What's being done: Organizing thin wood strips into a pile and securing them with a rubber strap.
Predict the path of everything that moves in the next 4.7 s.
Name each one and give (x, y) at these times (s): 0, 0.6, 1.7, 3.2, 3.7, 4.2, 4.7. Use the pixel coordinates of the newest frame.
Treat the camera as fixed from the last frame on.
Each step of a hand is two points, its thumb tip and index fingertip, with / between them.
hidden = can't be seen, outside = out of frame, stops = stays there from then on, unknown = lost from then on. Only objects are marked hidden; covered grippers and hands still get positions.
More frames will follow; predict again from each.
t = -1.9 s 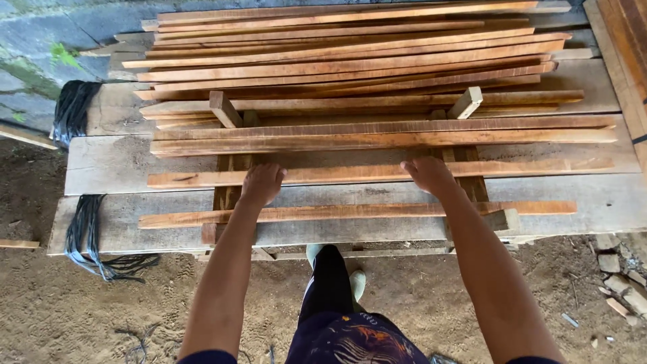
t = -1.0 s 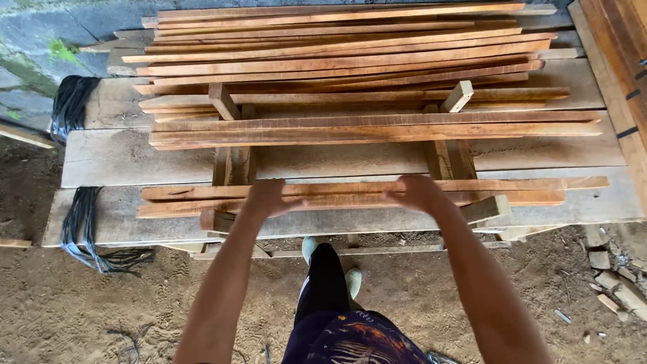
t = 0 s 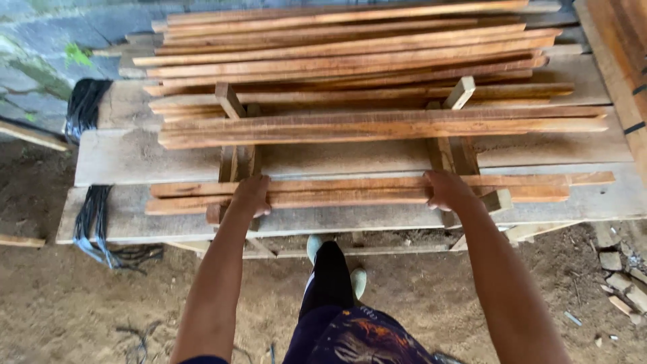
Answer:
thin wood strip with dark knot: (382, 184) (382, 181) (384, 162) stops
thin orange wood strip: (382, 129) (382, 129) (381, 110) (379, 113) (386, 118) (392, 148) (387, 150)
left hand: (266, 211)/(265, 184) (288, 186)/(269, 186) (282, 116)/(281, 127) (282, 122)/(279, 122) (287, 121)/(285, 122) (286, 152)/(286, 151) (318, 153)/(313, 155)
right hand: (430, 207)/(426, 177) (405, 182)/(425, 179) (427, 112)/(426, 123) (402, 113)/(409, 113) (405, 116)/(413, 117) (414, 146)/(421, 147) (360, 158)/(379, 161)

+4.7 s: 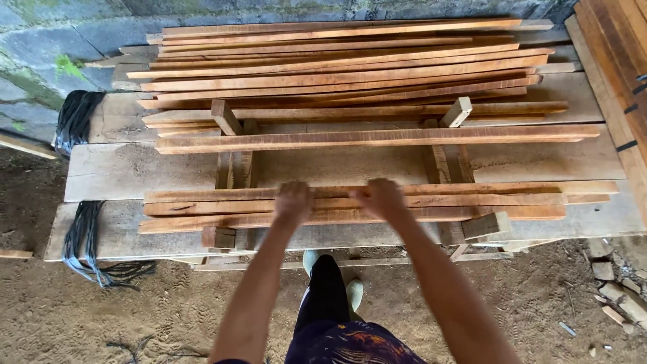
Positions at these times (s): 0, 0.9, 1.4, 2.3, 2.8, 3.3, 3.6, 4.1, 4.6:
thin orange wood strip: (380, 191) (381, 191) (380, 176) stops
thin reddish-brown wood strip: (378, 138) (378, 138) (378, 138) (380, 136) (381, 141) (380, 157) (381, 164) stops
left hand: (310, 190)/(304, 192) (271, 188)/(265, 193) (276, 182)/(269, 190) (303, 150)/(297, 137) (310, 140)/(298, 141) (308, 154)/(297, 156) (309, 164)/(299, 166) (325, 169)/(311, 164) (323, 170)/(318, 166)
right hand: (352, 198)/(371, 199) (414, 188)/(425, 193) (419, 178)/(428, 184) (395, 143)/(404, 134) (394, 139)/(405, 140) (398, 157)/(410, 158) (399, 162)/(413, 163) (370, 169)/(384, 164) (362, 173)/(367, 160)

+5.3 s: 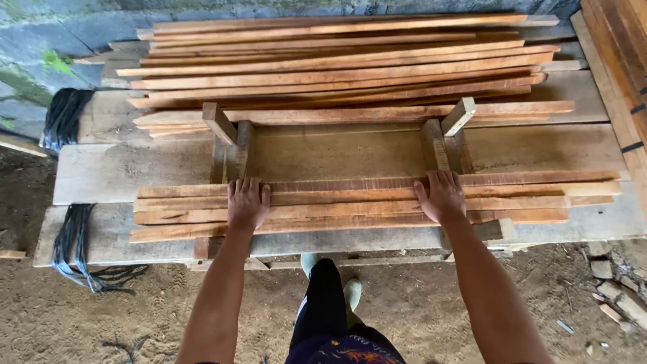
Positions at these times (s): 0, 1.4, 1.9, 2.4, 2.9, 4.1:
thin reddish-brown wood strip: (376, 184) (335, 182) (320, 192) (309, 189) (298, 188) (276, 188)
left hand: (267, 187)/(259, 184) (267, 183)/(263, 181) (212, 184)/(214, 182) (190, 188)/(187, 188) stops
right hand: (418, 185)/(427, 177) (275, 187)/(290, 183) (276, 192)/(288, 183) (288, 192)/(298, 181) (281, 190)/(292, 178) (220, 199)/(239, 181)

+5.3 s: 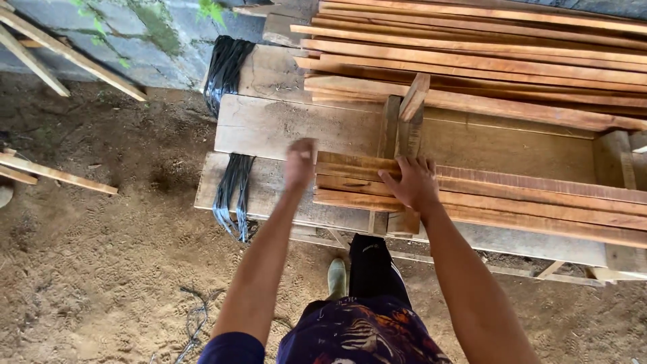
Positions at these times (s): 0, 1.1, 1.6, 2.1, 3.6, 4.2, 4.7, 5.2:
thin reddish-brown wood strip: (500, 180) (549, 193) stops
black rubber strap: hidden (251, 183) (336, 163) (366, 183) (547, 168) (504, 172) (483, 178) (483, 186)
left hand: (314, 150)/(316, 146) (266, 182)/(270, 183) (340, 167)/(337, 165) (297, 146)/(302, 148) (497, 190)/(489, 174) (481, 192)/(479, 180) (465, 250)/(464, 242) (435, 242)/(428, 232)
right hand: (382, 175)/(397, 162) (387, 173)/(399, 160) (359, 188)/(354, 173) (411, 205)/(411, 221) (542, 171)/(534, 167) (492, 171)/(492, 171) (470, 177)/(466, 181) (470, 179)/(466, 185)

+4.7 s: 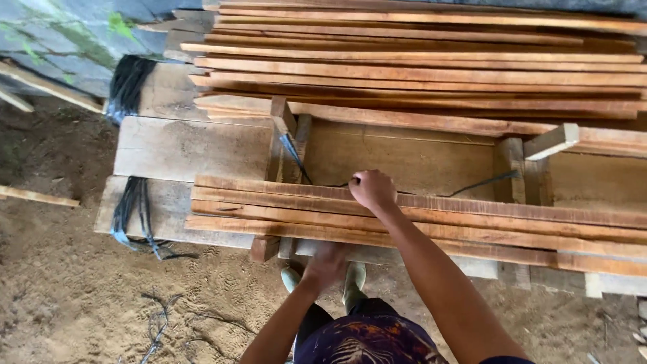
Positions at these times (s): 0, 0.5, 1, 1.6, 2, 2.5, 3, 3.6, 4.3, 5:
black rubber strap: (369, 185) (370, 192) (371, 186) (339, 214) (329, 227) (339, 216) (326, 201) (327, 192) (330, 189) (332, 185)
left hand: (353, 257)/(353, 249) (343, 246)/(337, 238) (330, 262)/(337, 246) (322, 259)/(333, 257) (319, 268)/(339, 257) (335, 240)/(334, 234) (325, 174)/(328, 168) (324, 174)/(329, 165) (328, 177)/(322, 168) (335, 187)/(333, 193)
right hand: (355, 185)/(356, 189) (355, 187)/(357, 192) (351, 184)/(357, 188) (323, 195)/(318, 191) (325, 230)/(325, 222) (324, 197)/(320, 195) (335, 179)/(329, 178) (328, 179)/(336, 201) (333, 173)/(326, 182) (341, 161)/(331, 173)

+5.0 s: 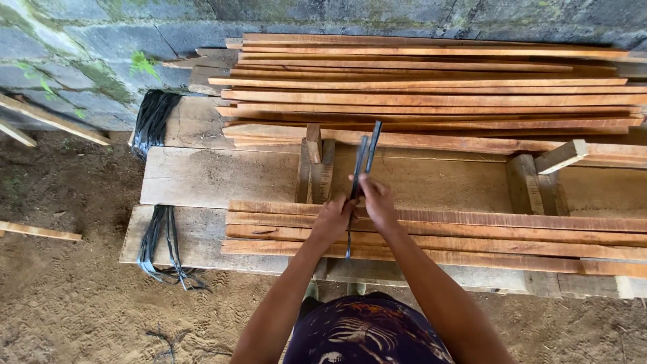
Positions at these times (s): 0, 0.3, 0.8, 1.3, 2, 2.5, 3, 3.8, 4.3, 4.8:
black rubber strap: (353, 200) (350, 203) (348, 209) (341, 221) (342, 212) (347, 212) (350, 208) (352, 212) (351, 213) (345, 203)
left hand: (355, 203)/(353, 209) (351, 199)/(349, 205) (353, 207)/(350, 214) (342, 206)/(350, 216) (340, 196)/(342, 203) (335, 208)/(332, 217) (328, 210)/(329, 213) (340, 209)/(337, 216) (339, 214)/(341, 214) (341, 179)/(340, 197)
right hand: (362, 178)/(352, 189) (364, 188)/(358, 199) (355, 194)/(355, 203) (348, 207)/(353, 215) (350, 210)/(344, 205) (355, 193)/(366, 209) (355, 196)/(361, 190) (354, 192)/(359, 195) (351, 192)/(360, 198) (350, 163)/(350, 173)

